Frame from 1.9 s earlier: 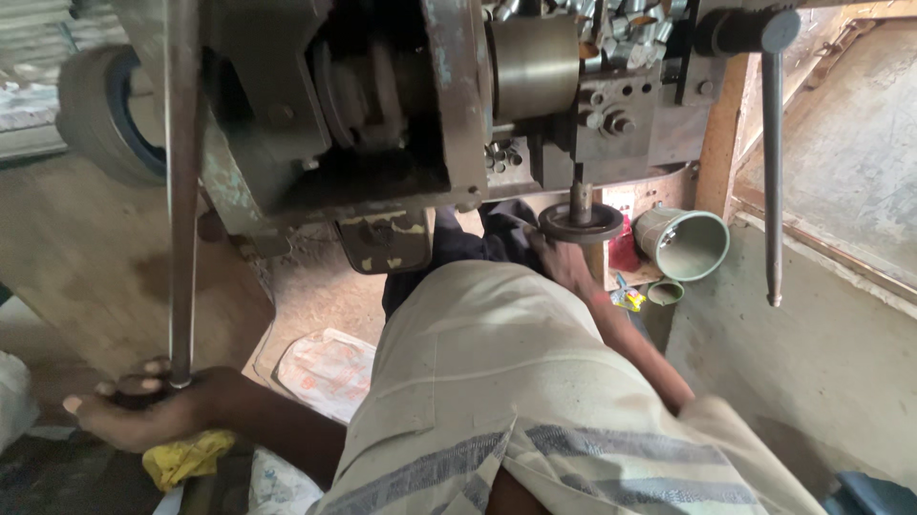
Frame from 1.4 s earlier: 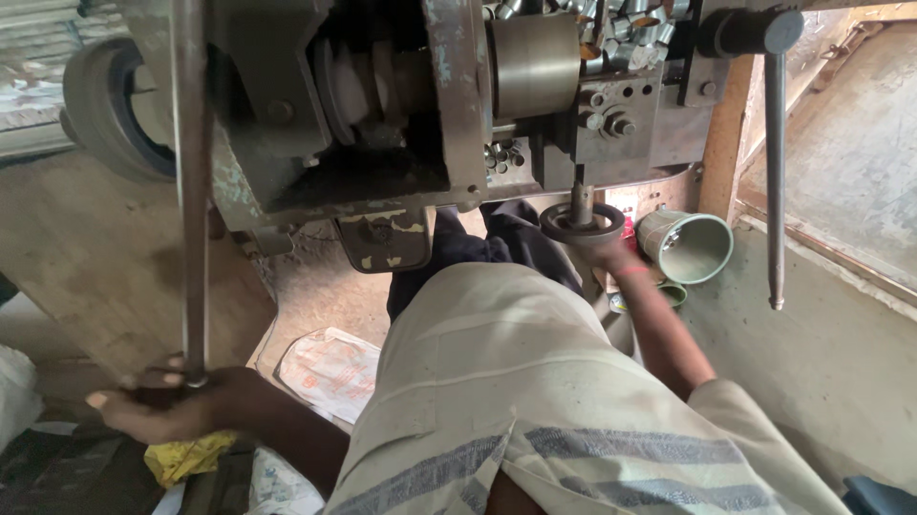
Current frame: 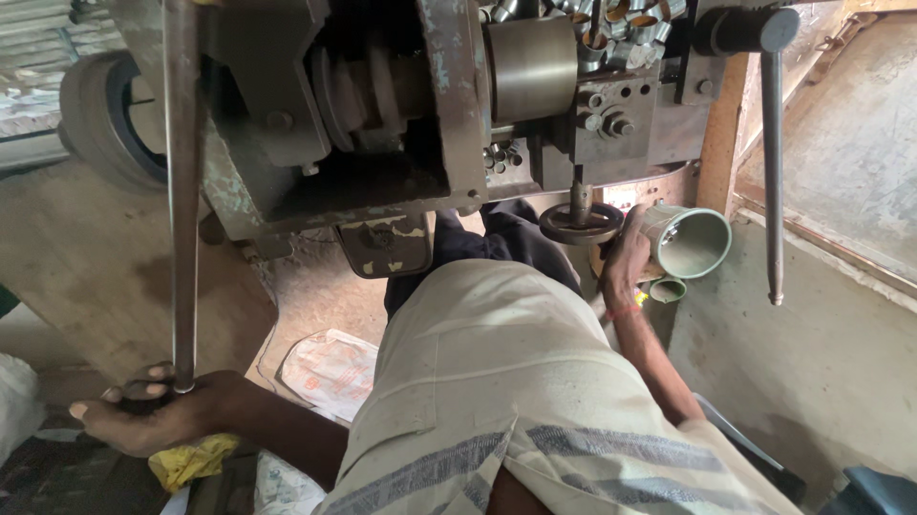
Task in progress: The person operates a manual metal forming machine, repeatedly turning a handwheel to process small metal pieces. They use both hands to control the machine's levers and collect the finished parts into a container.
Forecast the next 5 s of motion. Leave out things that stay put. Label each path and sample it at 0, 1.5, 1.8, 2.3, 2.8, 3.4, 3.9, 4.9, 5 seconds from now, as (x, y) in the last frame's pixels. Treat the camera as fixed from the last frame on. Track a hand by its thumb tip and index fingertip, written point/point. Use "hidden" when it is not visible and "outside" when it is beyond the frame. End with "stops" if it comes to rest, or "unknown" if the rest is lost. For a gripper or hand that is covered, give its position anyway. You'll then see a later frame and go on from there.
left hand: (153, 375)/(92, 414) (143, 375)/(93, 406) (149, 379)/(90, 409) (139, 376)/(91, 403) (126, 395)/(78, 401) (136, 394)/(83, 413) (157, 388)/(86, 409) (124, 382)/(67, 406) (173, 376)/(128, 416)
right hand: (642, 212)/(605, 220) (551, 240)/(552, 236) (645, 212)/(603, 211) (571, 234)/(563, 244) (543, 248)/(544, 237) (606, 237)/(596, 225) (639, 214)/(601, 213) (568, 262)/(558, 255) (548, 241)/(542, 222)

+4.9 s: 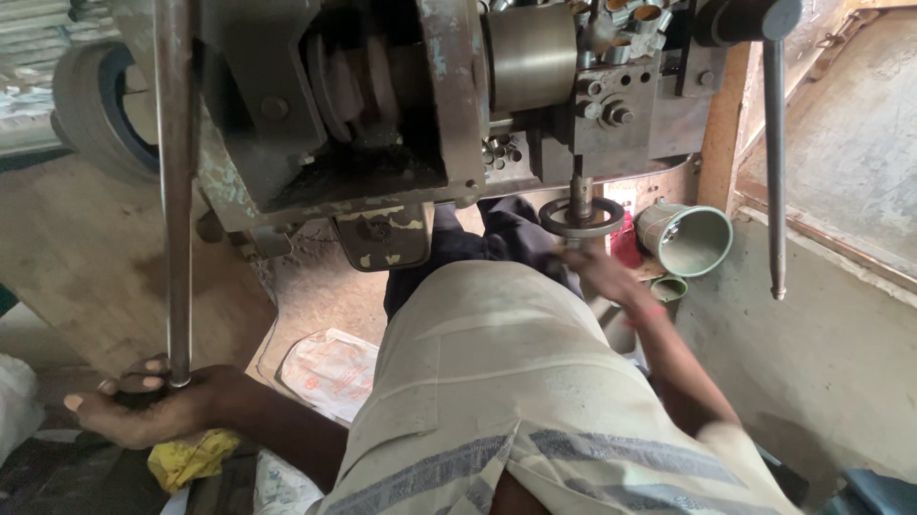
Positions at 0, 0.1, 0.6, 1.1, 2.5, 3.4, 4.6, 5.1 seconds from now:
left hand: (119, 376)/(62, 400) (170, 370)/(124, 410) (126, 384)/(71, 400) (116, 387)/(63, 406) (172, 379)/(113, 399) (77, 422)/(96, 422) (171, 373)/(109, 404) (121, 390)/(73, 406)
right hand: (569, 258)/(558, 251) (549, 236)/(543, 218) (592, 243)/(580, 226) (634, 215)/(601, 211) (573, 228)/(561, 221) (629, 219)/(598, 220) (568, 226)/(557, 214) (605, 224)/(600, 213)

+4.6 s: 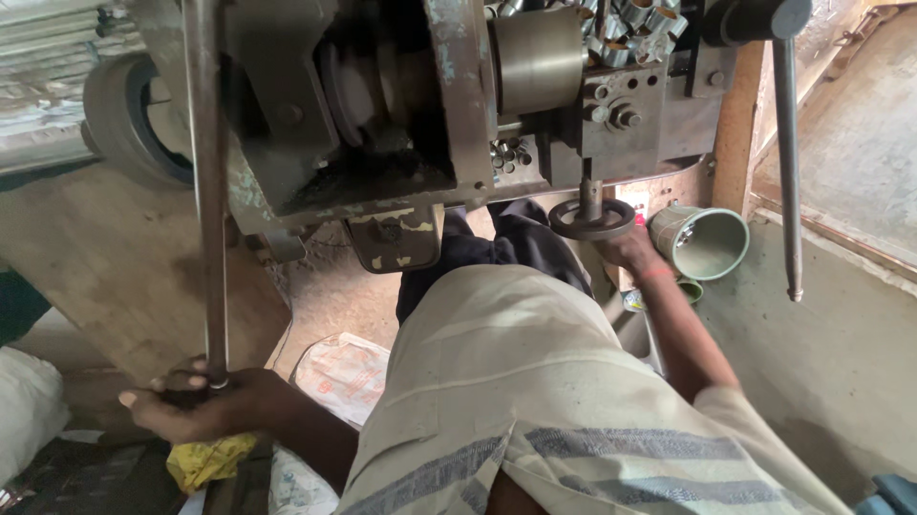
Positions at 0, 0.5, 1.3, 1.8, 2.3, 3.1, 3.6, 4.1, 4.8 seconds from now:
left hand: (189, 367)/(131, 396) (143, 385)/(99, 399) (152, 372)/(119, 384) (142, 382)/(90, 401) (178, 365)/(112, 405) (162, 379)/(114, 402) (127, 385)/(116, 386) (159, 368)/(107, 400) (165, 370)/(113, 404)
right hand: (577, 227)/(566, 216) (614, 224)/(609, 213) (658, 201)/(620, 226) (616, 228)/(607, 239) (584, 231)/(576, 221) (652, 209)/(611, 211) (591, 225)/(582, 230) (547, 246)/(551, 233) (583, 226)/(581, 215)

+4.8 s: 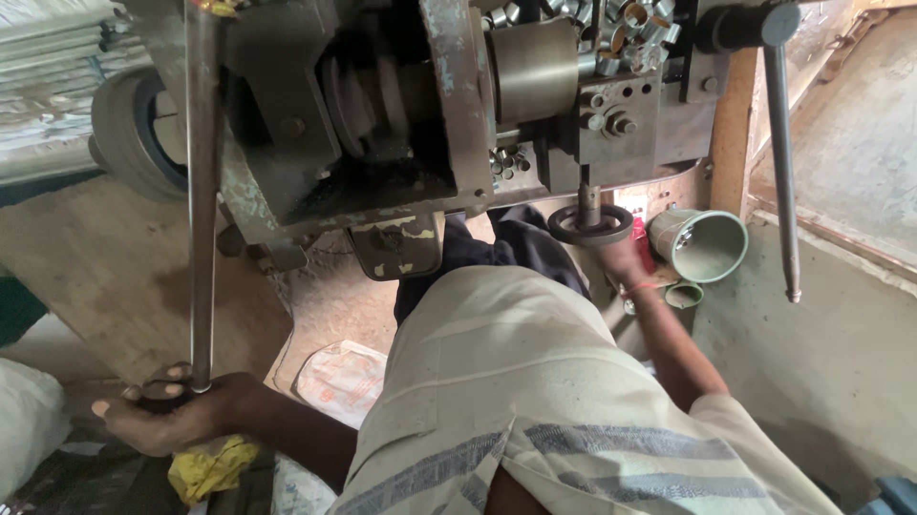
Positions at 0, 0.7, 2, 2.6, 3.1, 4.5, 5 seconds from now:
left hand: (172, 377)/(122, 411) (148, 384)/(108, 404) (150, 395)/(106, 403) (155, 379)/(106, 405) (166, 383)/(113, 404) (127, 412)/(128, 389) (167, 378)/(114, 412)
right hand: (583, 227)/(580, 217) (657, 203)/(615, 214) (595, 249)/(587, 236) (657, 209)/(610, 211) (585, 232)/(575, 238) (555, 246)/(553, 240) (662, 202)/(619, 214)

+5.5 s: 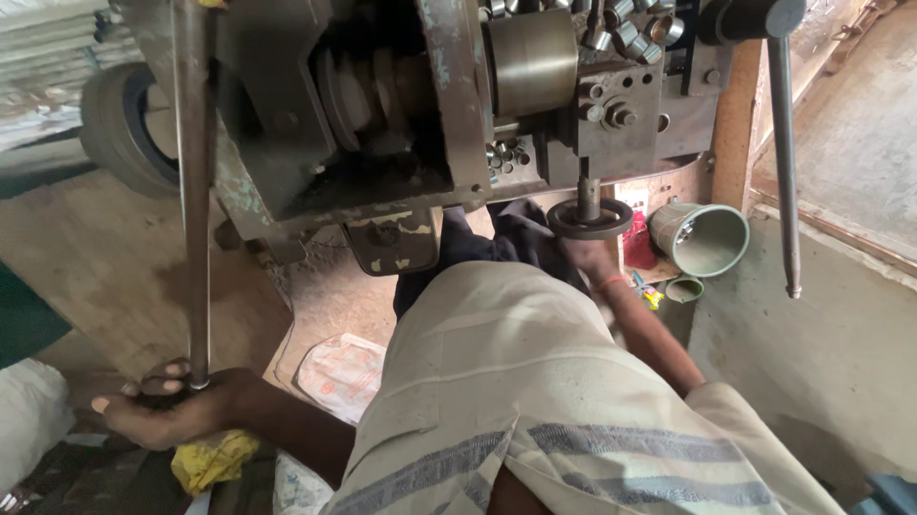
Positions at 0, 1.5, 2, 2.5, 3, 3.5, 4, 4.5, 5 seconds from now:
left hand: (157, 386)/(110, 404) (154, 389)/(107, 405) (131, 404)/(113, 394) (141, 388)/(121, 381) (148, 381)/(119, 392) (160, 375)/(114, 412) (149, 382)/(95, 406) (145, 383)/(98, 407) (123, 418)/(151, 386)
right hand: (572, 225)/(569, 216) (656, 205)/(612, 208) (653, 194)/(620, 216) (613, 241)/(600, 235) (557, 238)/(554, 222) (570, 231)/(562, 237) (652, 196)/(614, 213) (612, 240)/(602, 233) (580, 228)/(570, 223)

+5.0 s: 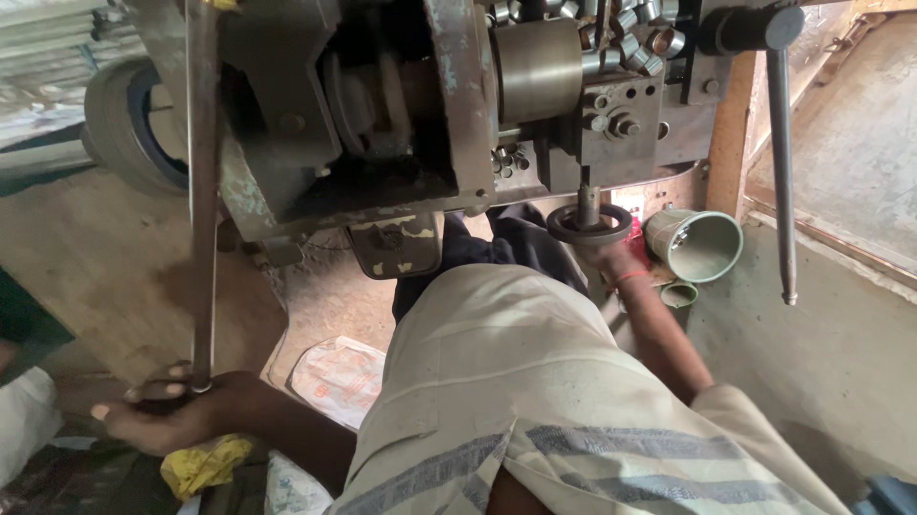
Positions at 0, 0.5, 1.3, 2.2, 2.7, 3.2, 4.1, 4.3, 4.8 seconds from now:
long steel lever with knob: (203, 200) (194, 198) (200, 200) (208, 204) (238, 202) (249, 204) (255, 199) (231, 197) (211, 199)
left hand: (115, 421)/(144, 388) (129, 402)/(112, 387) (158, 387)/(105, 409) (159, 383)/(106, 421) (238, 387)/(192, 401) (235, 382)/(196, 391) (250, 385)/(219, 393) (208, 375)/(164, 387) (165, 415)/(139, 400)
right hand: (577, 232)/(567, 226) (552, 239)/(553, 231) (601, 233)/(583, 235) (564, 234)/(547, 225) (585, 218)/(601, 208) (576, 224)/(596, 213) (555, 237)/(551, 229) (552, 231)/(548, 226) (555, 231)/(546, 217)

